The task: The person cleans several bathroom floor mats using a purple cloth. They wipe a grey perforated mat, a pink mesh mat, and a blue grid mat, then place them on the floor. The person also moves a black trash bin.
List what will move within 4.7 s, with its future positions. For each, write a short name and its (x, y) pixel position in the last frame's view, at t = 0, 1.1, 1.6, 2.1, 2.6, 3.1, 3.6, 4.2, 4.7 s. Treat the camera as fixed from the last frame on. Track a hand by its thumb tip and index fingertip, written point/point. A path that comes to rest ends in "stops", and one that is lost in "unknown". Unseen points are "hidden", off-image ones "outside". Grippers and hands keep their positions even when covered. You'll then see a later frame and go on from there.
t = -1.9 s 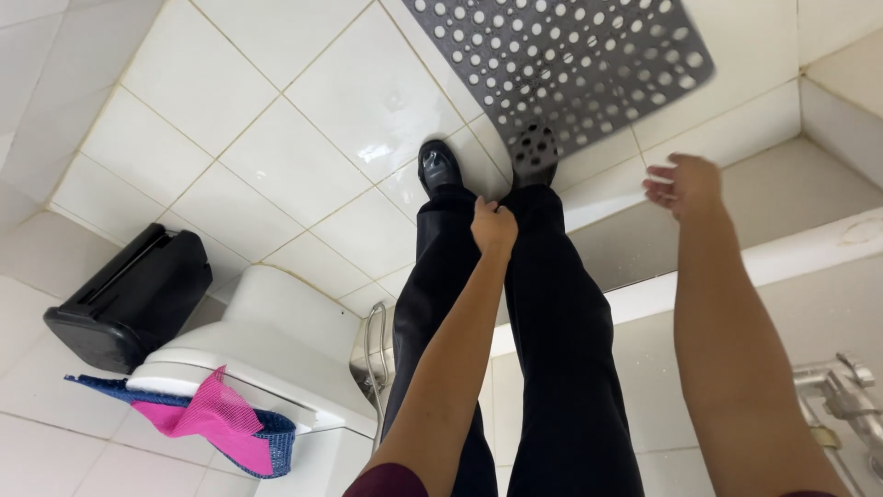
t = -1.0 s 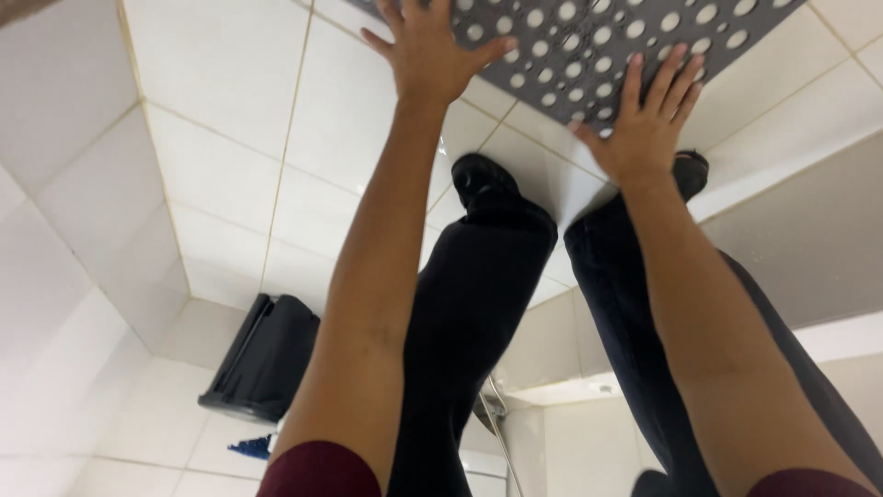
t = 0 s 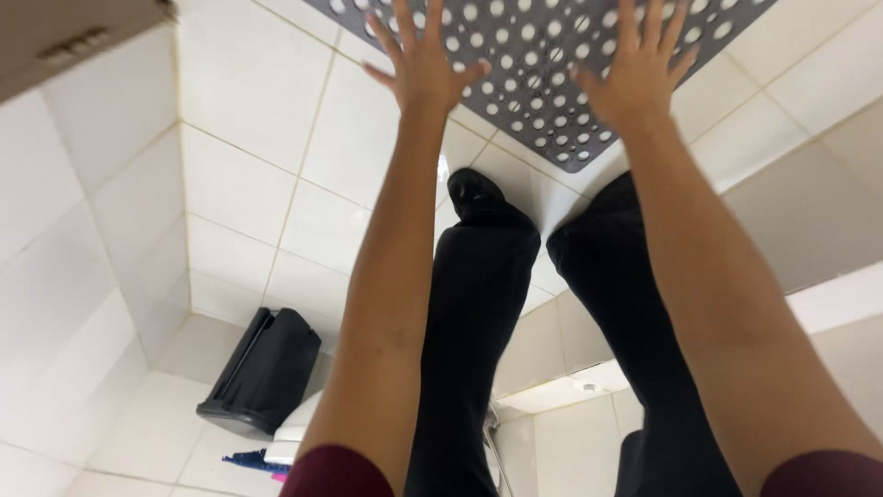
grey perforated mat: (545, 48) (583, 241) stops
pink mesh mat: (279, 478) (279, 478) (279, 478) (279, 478) (279, 478) (279, 478) (279, 478) (385, 392) (368, 422)

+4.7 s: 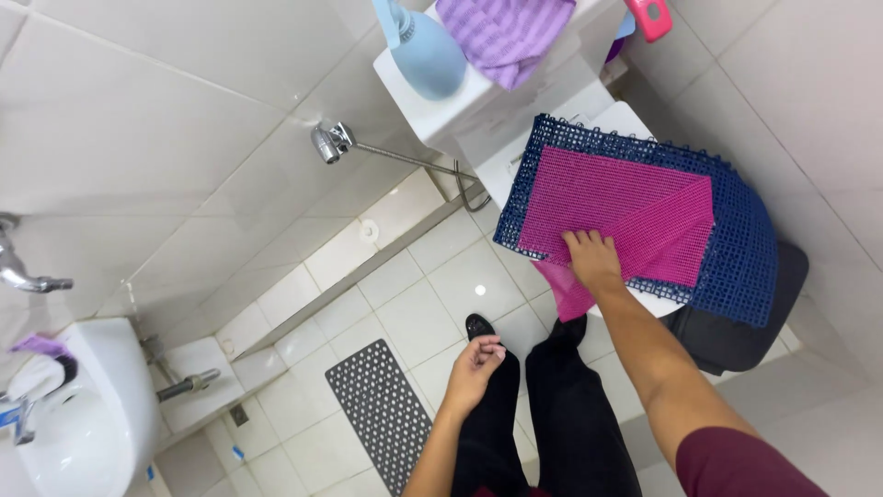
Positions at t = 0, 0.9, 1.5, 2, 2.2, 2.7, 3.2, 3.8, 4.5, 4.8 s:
pink mesh mat: (618, 221) (382, 310) (173, 371) (337, 319) (290, 360) (271, 347) (273, 313) (267, 360) (233, 340) (213, 446)
purple striped cloth: (505, 34) (505, 34) (505, 34) (505, 34) (505, 34) (505, 34) (505, 34) (528, 68) (275, 362) (168, 372)
left hand: (502, 354)/(500, 340) (314, 320)/(352, 281) outside/(121, 440) (195, 357)/(206, 352) (166, 384)/(181, 352) (238, 376)/(204, 358) (189, 334)/(234, 311) (193, 406)/(227, 344) (200, 405)/(214, 339) (145, 473)/(166, 390)
right hand: (571, 260)/(563, 229) (370, 362)/(337, 307) (164, 238)/(158, 235) (372, 192)/(360, 218) (338, 305)/(332, 311) (264, 326)/(275, 304) (316, 203)/(326, 200) (526, 136)/(522, 78) (331, 391)/(306, 370) (164, 400)/(144, 353)

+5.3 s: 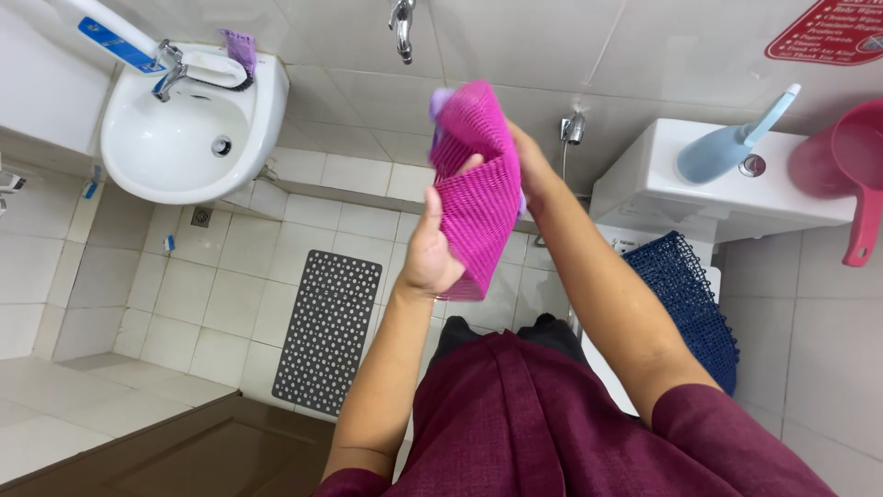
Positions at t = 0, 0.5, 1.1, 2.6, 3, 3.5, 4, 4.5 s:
pink mesh mat: (477, 186) (454, 192) (460, 163) (422, 156) (424, 216) (374, 250) (372, 189) (414, 201)
purple striped cloth: (441, 108) (463, 90) (477, 160) (455, 196) (446, 129) (490, 213) (516, 254) (460, 155)
left hand: (432, 185)/(485, 160) (433, 161)/(465, 140) (422, 160)/(458, 141) (340, 137)/(390, 119) (384, 175)/(428, 158) (296, 213)/(340, 195) (250, 164)/(303, 143) (363, 172)/(415, 160)
right hand: (496, 108)/(468, 108) (440, 108)/(451, 84) (447, 197)/(431, 161) (453, 209)/(448, 193) (441, 186)/(450, 156) (494, 197)/(493, 189) (496, 233)/(497, 221) (446, 210)/(450, 182)

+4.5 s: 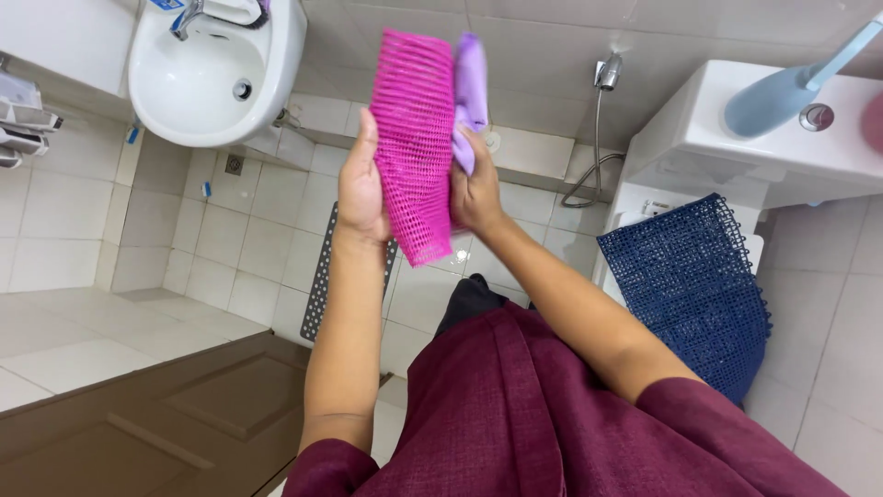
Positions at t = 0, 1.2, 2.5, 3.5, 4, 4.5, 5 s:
pink mesh mat: (414, 145) (409, 122) (420, 48) (435, 133) (416, 126) (497, 144) (536, 169)
purple striped cloth: (470, 97) (459, 177) (463, 117) (477, 23) (494, 59) (624, 228) (825, 113)
left hand: (361, 111)/(416, 99) (356, 107)/(391, 85) (344, 31)/(407, 4) (360, 73)/(435, 46) (319, 84)/(403, 27) (393, 85)/(460, 67) (474, 120)/(538, 116)
right hand: (456, 159)/(462, 128) (425, 219)/(435, 136) (470, 130)/(461, 114) (478, 67)/(473, 33) (486, 126)/(505, 79) (649, 209)/(638, 208) (746, 139)/(769, 119)

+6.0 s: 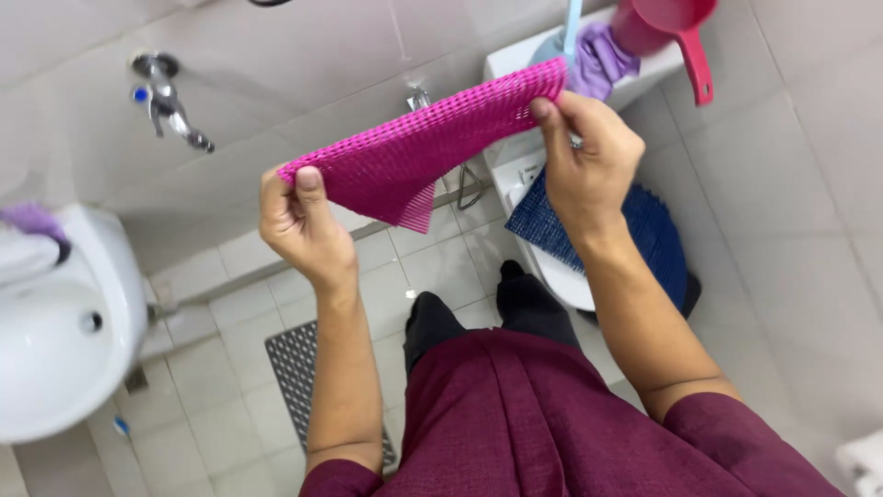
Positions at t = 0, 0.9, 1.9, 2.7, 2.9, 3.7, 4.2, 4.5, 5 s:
pink mesh mat: (421, 149) (561, 340) outside (575, 491) (577, 474) (476, 433) (543, 380) stops
left hand: (309, 169)/(323, 176) (507, 289)/(529, 315) (482, 478)/(485, 475) (558, 480)/(582, 459) (534, 472)/(557, 455) (432, 414)/(441, 407) (402, 421)/(411, 401) (419, 433)/(425, 416) (535, 319)/(532, 292)
right hand: (530, 102)/(541, 103) (668, 414)/(652, 403) outside outside outside (455, 461)/(455, 461) (430, 456)/(437, 459) (410, 458)/(413, 458) (498, 437)/(496, 433)

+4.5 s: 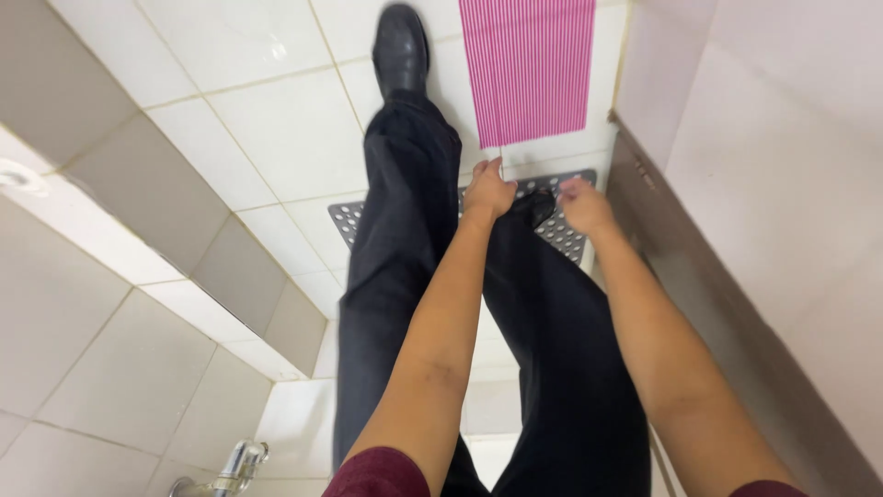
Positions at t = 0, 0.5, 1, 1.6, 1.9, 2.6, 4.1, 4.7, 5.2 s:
left hand: (514, 183)/(496, 156) outside unknown
right hand: (559, 197)/(563, 187) (497, 97)/(501, 84) (283, 46)/(327, 51) unknown

